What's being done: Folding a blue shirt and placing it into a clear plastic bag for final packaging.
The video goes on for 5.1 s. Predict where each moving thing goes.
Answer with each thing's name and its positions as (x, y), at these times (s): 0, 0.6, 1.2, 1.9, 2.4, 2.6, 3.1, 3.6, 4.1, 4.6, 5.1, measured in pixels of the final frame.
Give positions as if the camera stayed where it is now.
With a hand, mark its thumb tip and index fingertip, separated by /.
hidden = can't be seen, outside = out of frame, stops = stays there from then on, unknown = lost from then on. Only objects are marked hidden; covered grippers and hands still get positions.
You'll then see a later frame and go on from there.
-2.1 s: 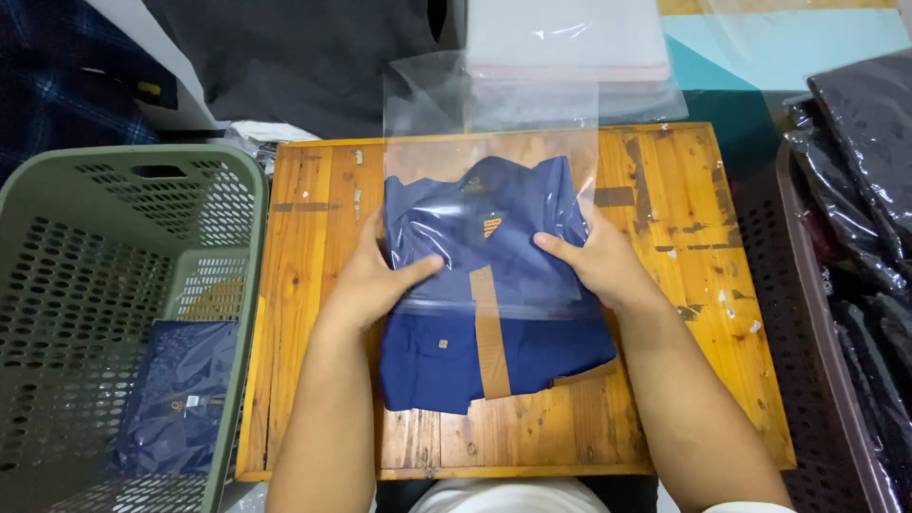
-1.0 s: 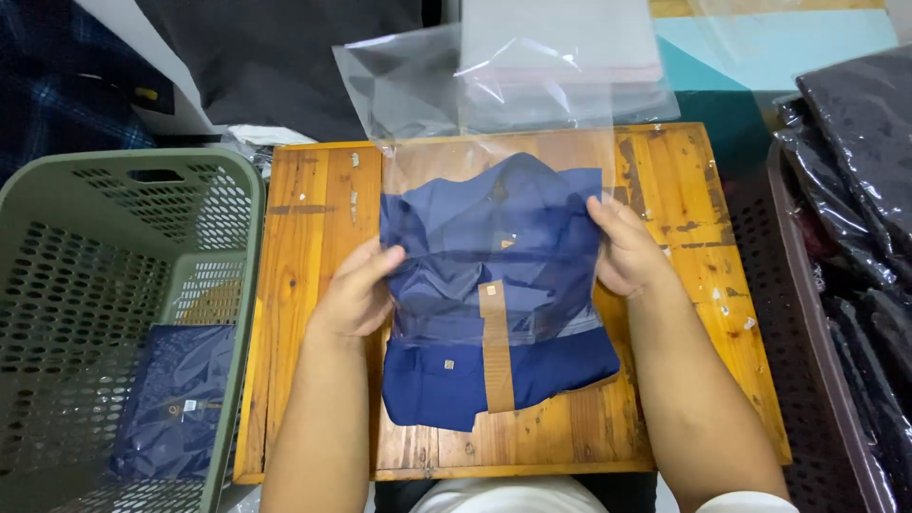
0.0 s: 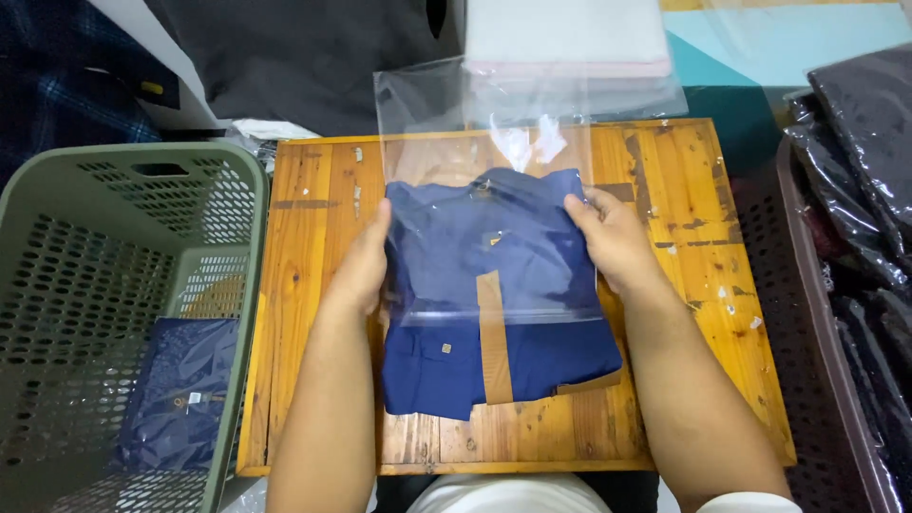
folded blue shirt: (496, 294) (491, 299) (493, 297) (495, 294) (493, 295) (494, 295) (490, 295) (483, 284) (486, 279) (475, 248) (485, 242)
clear plastic bag: (487, 192) (481, 201) (481, 208) (480, 209) (478, 215) (478, 215) (478, 215) (478, 215) (478, 215) (466, 204) (472, 195)
left hand: (399, 188)/(403, 206) (419, 288)/(368, 248) (420, 356)/(396, 365) (389, 324)/(386, 330) (425, 392)/(388, 349) (432, 379)/(371, 333) (433, 381)/(408, 357) (451, 419)/(460, 352) (481, 346)/(468, 330) (531, 296)/(543, 275) (417, 241)/(383, 196)
right hand: (581, 195)/(587, 193) (560, 312)/(590, 251) (575, 356)/(612, 320) (468, 394)/(461, 365) (603, 355)/(626, 318) (574, 353)/(608, 325) (572, 346)/(597, 343) (472, 431)/(453, 367) (454, 404)/(470, 350) (508, 362)/(501, 335) (534, 332)/(530, 303)

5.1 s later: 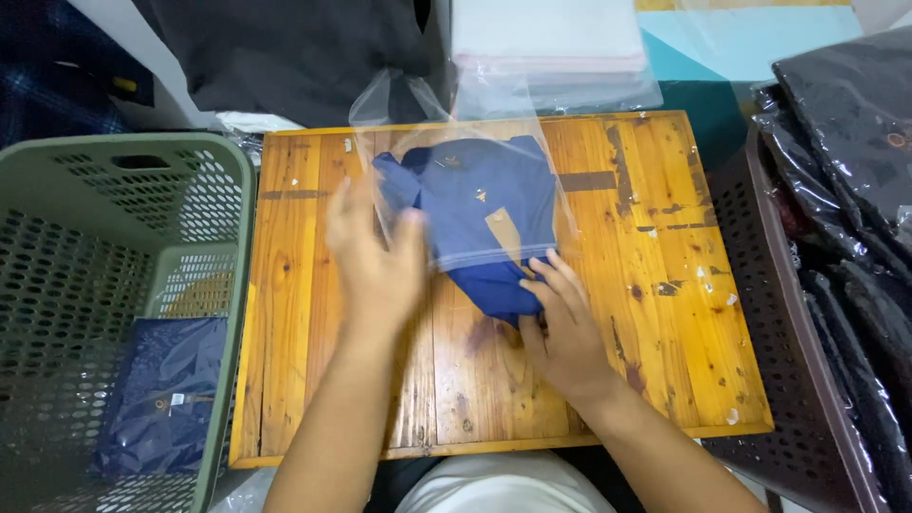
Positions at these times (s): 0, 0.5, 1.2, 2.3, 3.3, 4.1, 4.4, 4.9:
folded blue shirt: (477, 221) (467, 212) (462, 203) (457, 209) (462, 215) (473, 222) (473, 214) (469, 210)
clear plastic bag: (465, 171) (462, 174) (473, 186) (479, 231) (479, 235) (488, 241) (489, 233) (480, 230)
left hand: (412, 217)/(377, 174) (426, 209)/(440, 212) (441, 245)/(451, 224) (439, 216)/(395, 206) (388, 207)/(380, 220) (394, 214)/(397, 235) (397, 216)/(396, 238) (394, 255)/(431, 257)
right hand: (527, 307)/(522, 278) (516, 286)/(509, 272) (517, 269)/(502, 261) (489, 306)/(501, 283) (504, 357)/(492, 281) (491, 344)/(474, 300) (478, 368)/(462, 311) (466, 307)/(460, 295)

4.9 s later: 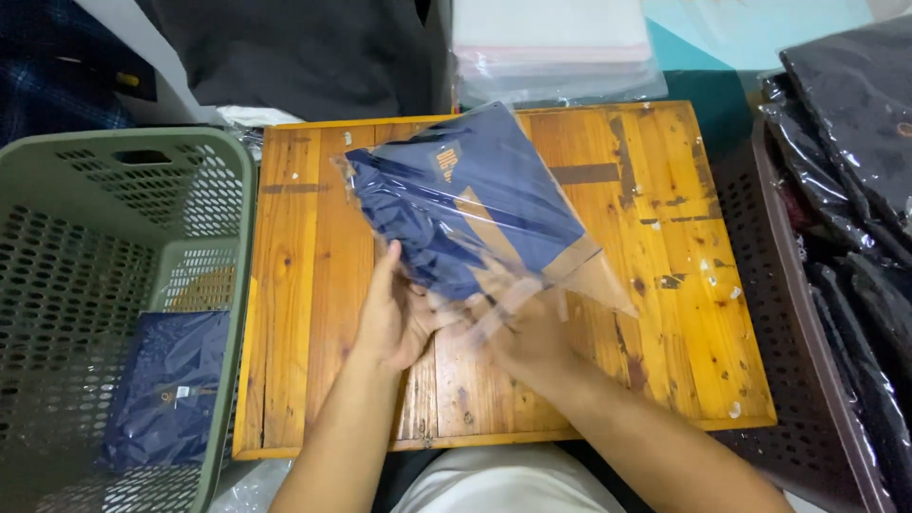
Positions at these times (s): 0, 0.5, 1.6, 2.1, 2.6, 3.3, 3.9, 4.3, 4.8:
folded blue shirt: (470, 202) (467, 217) (462, 224) (464, 222) (465, 217) (465, 217) (468, 226) stops
clear plastic bag: (482, 222) (475, 236) (476, 254) (473, 249) (475, 248) (476, 242) (480, 250) stops
left hand: (395, 248)/(432, 250) (382, 241)/(435, 240) (413, 281)/(406, 269) (407, 281)/(410, 276) (406, 291)/(394, 287) (393, 239)/(372, 247) (363, 185)/(342, 195) (359, 171)/(363, 186) (356, 175)/(349, 144)
right hand: (467, 299)/(461, 288) (440, 336)/(435, 287) (469, 314)/(465, 282) (478, 299)/(475, 254) (459, 347)/(446, 289) (434, 405)/(404, 315) (464, 416)/(429, 324) (446, 414)/(425, 320) (451, 412)/(427, 322)

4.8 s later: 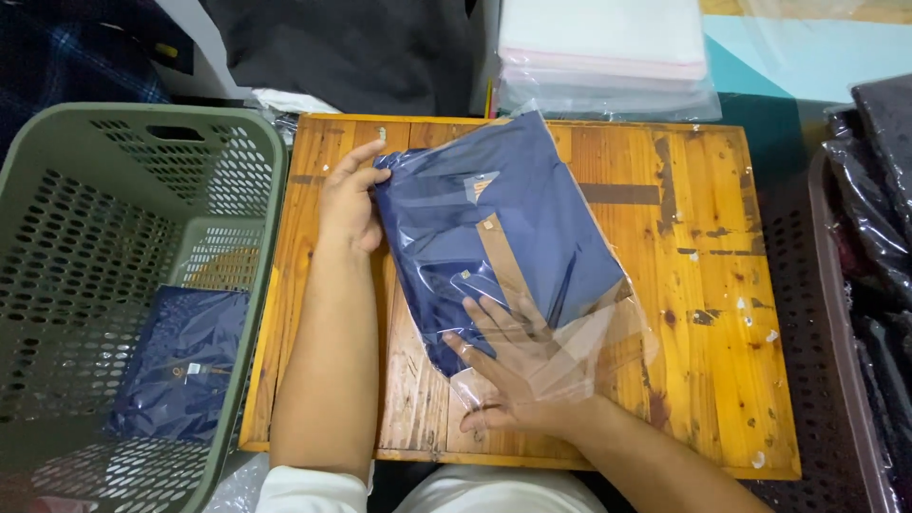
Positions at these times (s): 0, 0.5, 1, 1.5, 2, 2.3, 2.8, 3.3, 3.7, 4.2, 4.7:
folded blue shirt: (499, 239) (498, 242) (497, 243) (498, 238) (502, 233) (499, 234) (494, 235) (498, 232) (494, 231) (483, 228) (483, 227)
clear plastic bag: (512, 262) (511, 262) (513, 265) (508, 263) (512, 257) (510, 257) (508, 263) (508, 254) (505, 261) (494, 253) (493, 249)
left hand: (388, 174)/(384, 143) (379, 175)/(377, 147) (393, 189)/(365, 177) (388, 177)/(340, 182) (407, 200)/(380, 152) (400, 197)/(359, 157) (513, 249)/(500, 187) (568, 344)/(583, 262) (576, 386)/(607, 303) (592, 369)/(616, 346) (582, 358)/(586, 323)
right hand: (462, 430)/(447, 336) (467, 422)/(458, 329) (473, 439)/(462, 327) (475, 431)/(456, 334) (466, 431)/(461, 323) (467, 431)/(463, 322) (492, 434)/(483, 328) (562, 386)/(527, 347) (559, 359)/(550, 311) (527, 336)/(533, 298) (499, 332)/(521, 299)

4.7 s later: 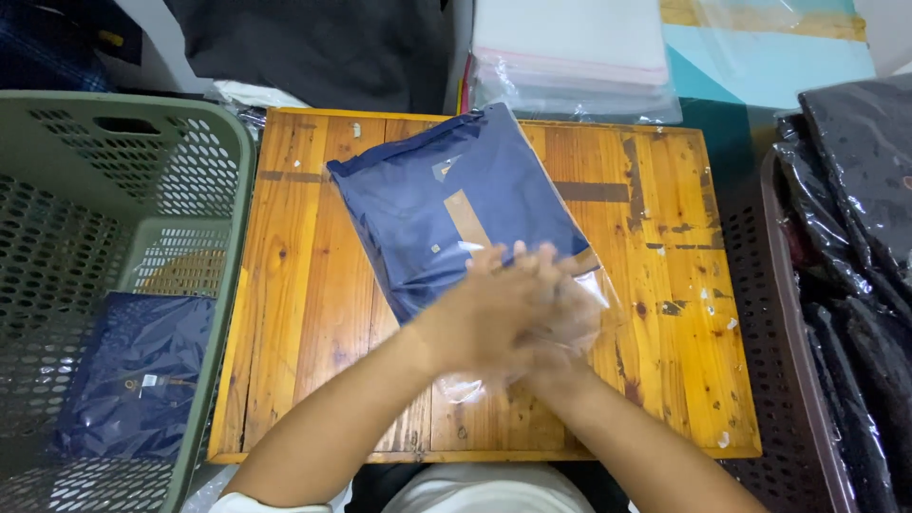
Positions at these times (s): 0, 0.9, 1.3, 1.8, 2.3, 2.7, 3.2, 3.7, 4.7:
folded blue shirt: (462, 222) (455, 226) (440, 228) (449, 232) (473, 311) (477, 324) (487, 325) (476, 331) (511, 241)
clear plastic bag: (472, 245) (460, 256) (445, 250) (459, 260) (490, 305) (500, 315) (507, 309) (488, 307) (513, 268)
left hand: (562, 349)/(563, 315) (440, 253)/(435, 204) (426, 267)/(365, 182) (450, 275)/(396, 202) (465, 337)/(425, 332) (513, 211)/(493, 185) (526, 194)/(502, 200) (458, 193)/(449, 202) (424, 321)/(420, 295)
right hand: (479, 327)/(499, 294) (540, 246)/(539, 205) (465, 246)/(477, 183) (493, 241)/(525, 170) (579, 290)/(595, 243) (618, 362)/(626, 388) (595, 361)/(606, 377) (604, 294)/(626, 293) (611, 330)/(605, 296)

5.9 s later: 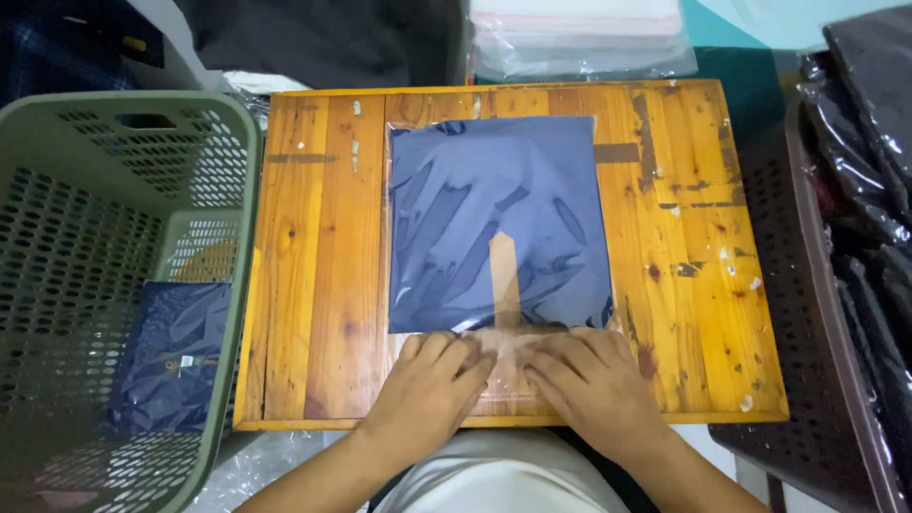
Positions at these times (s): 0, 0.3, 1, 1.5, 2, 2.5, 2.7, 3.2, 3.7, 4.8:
clear plastic bag: (500, 261) (501, 261) (500, 257) (499, 242) (499, 242) (499, 242) (499, 242) (499, 242) (497, 238) (465, 253)
left hand: (482, 380)/(491, 357) (475, 364)/(485, 350) (478, 316)/(487, 292) (416, 357)/(458, 322) (430, 366)/(445, 340) (524, 346)/(530, 285) (524, 363)/(530, 293) (519, 368)/(524, 290) (397, 360)/(385, 329) (384, 390)/(391, 377)
right hand: (527, 369)/(529, 356) (525, 362)/(534, 343) (541, 321)/(520, 284) (598, 350)/(541, 313) (590, 359)/(553, 332) (587, 366)/(554, 334) (590, 368)/(557, 338) (590, 378)/(572, 334) (609, 361)/(609, 359) (404, 386)/(410, 386)

